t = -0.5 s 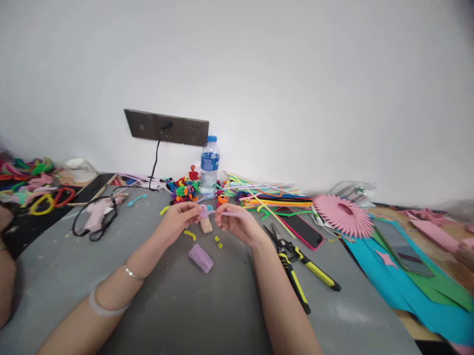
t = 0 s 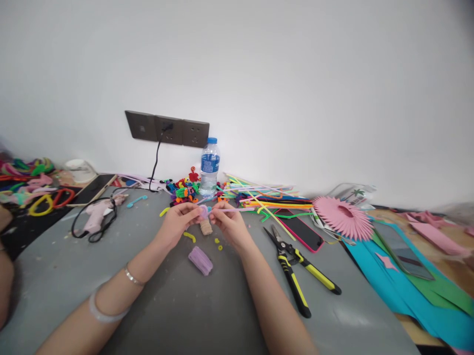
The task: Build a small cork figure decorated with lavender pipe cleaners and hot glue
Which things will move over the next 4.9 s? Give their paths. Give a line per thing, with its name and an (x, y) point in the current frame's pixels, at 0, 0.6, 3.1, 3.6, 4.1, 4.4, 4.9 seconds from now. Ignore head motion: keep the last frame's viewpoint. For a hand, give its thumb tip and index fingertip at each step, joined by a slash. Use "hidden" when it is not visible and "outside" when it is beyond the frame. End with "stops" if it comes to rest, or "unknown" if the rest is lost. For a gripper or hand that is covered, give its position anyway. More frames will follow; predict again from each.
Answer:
coiled lavender pipe cleaner: (205, 211) (210, 211) (186, 199) (188, 199) (196, 202) (190, 199) (189, 198)
pink hot glue gun: (98, 212) (98, 212) hidden (83, 185) (209, 193) (240, 209) (225, 216)
left hand: (204, 210)/(200, 210) (206, 213)/(206, 212) (189, 199)/(188, 204) (188, 200)/(188, 205) (198, 204)/(192, 209) (193, 199)/(188, 204) (190, 200)/(186, 206)

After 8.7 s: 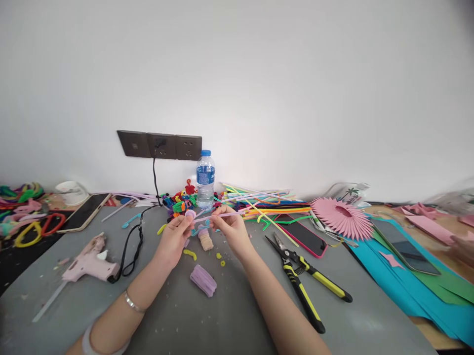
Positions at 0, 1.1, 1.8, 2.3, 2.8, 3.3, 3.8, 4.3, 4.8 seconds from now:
coiled lavender pipe cleaner: (192, 216) (205, 233) (208, 247) (208, 246) (209, 249) (210, 254) (211, 255) (210, 253) (211, 260)
left hand: (193, 217)/(189, 224) (206, 231)/(196, 246) (210, 248)/(195, 259) (211, 246)/(195, 259) (213, 255)/(195, 261) (212, 260)/(194, 260) (215, 260)/(194, 261) (214, 260)/(193, 259) (213, 268)/(197, 266)
right hand: (211, 215)/(214, 218) (222, 225)/(228, 225) (220, 232)/(225, 230) (219, 231)/(225, 230) (212, 233)/(215, 230) (211, 236)/(211, 231) (210, 236)/(208, 230) (208, 237)/(205, 234) (209, 237)/(207, 237)

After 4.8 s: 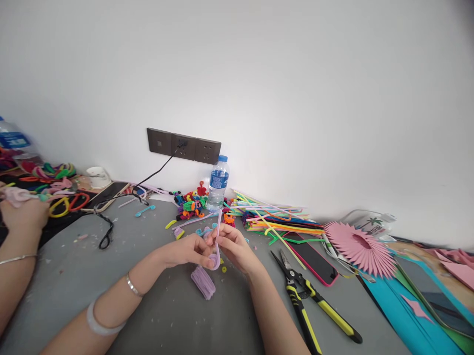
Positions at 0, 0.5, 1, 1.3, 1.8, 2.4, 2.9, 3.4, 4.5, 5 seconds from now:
left hand: (216, 268)/(200, 263) (216, 273)/(198, 265) (217, 273)/(198, 264) (218, 272)/(200, 263) (218, 272)/(201, 265) (220, 271)/(201, 265) (222, 273)/(206, 267) (222, 274)/(207, 268) (222, 275)/(206, 268) (221, 262)/(214, 266)

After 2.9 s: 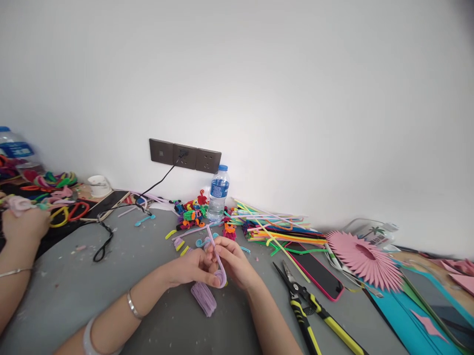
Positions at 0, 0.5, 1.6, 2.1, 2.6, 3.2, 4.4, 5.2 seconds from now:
coiled lavender pipe cleaner: (221, 277) (222, 279) (222, 280) (222, 269) (220, 261) (221, 257) (218, 257) (217, 265)
left hand: (224, 287)/(207, 281) (224, 289)/(209, 282) (224, 290)/(207, 282) (223, 276)/(216, 279) (222, 265)/(211, 274) (221, 253)/(211, 268) (220, 251)/(210, 265) (221, 260)/(209, 272)
right hand: (214, 247)/(210, 253) (214, 247)/(210, 248) (212, 251)/(216, 250) (216, 243)/(218, 244) (219, 243)/(219, 240) (223, 239)/(220, 235) (219, 245)/(216, 239) (218, 246)/(216, 242)

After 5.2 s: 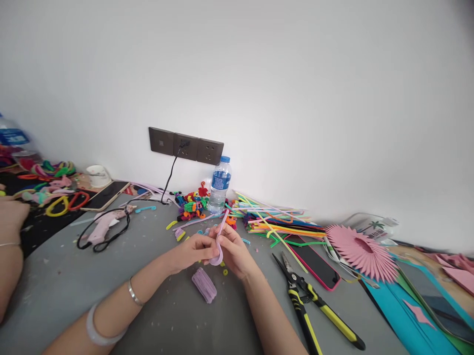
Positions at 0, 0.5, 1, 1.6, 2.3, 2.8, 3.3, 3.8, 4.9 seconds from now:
coiled lavender pipe cleaner: (217, 255) (217, 255) (216, 255) (214, 251) (213, 258) (209, 239) stops
left hand: (221, 250)/(210, 262) (221, 250)/(209, 260) (221, 249)/(210, 261) (219, 244)/(208, 254) (221, 250)/(209, 255) (212, 234)/(204, 243) (209, 233)/(201, 246) (209, 232)/(202, 245) (204, 229)/(216, 228)

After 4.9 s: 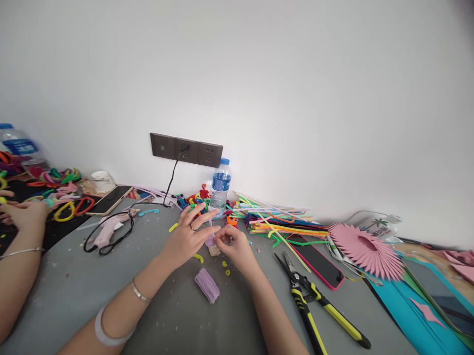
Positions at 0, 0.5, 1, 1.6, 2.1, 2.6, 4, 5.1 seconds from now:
coiled lavender pipe cleaner: (210, 238) (214, 236) (220, 230) (219, 231) (219, 230) (218, 231) (220, 228) (213, 230)
left hand: (206, 230)/(217, 229) (207, 227)/(212, 229) (212, 232)/(215, 227) (217, 234)/(216, 234) (214, 230)/(212, 232) (218, 234)/(214, 236) (218, 230)/(217, 227) (216, 229)/(211, 233)
right hand: (217, 239)/(218, 243) (220, 234)/(221, 239) (225, 228)/(226, 234) (225, 228)/(227, 234) (224, 228)/(227, 235) (223, 229)/(227, 237) (224, 227)/(228, 235) (218, 230)/(221, 235)

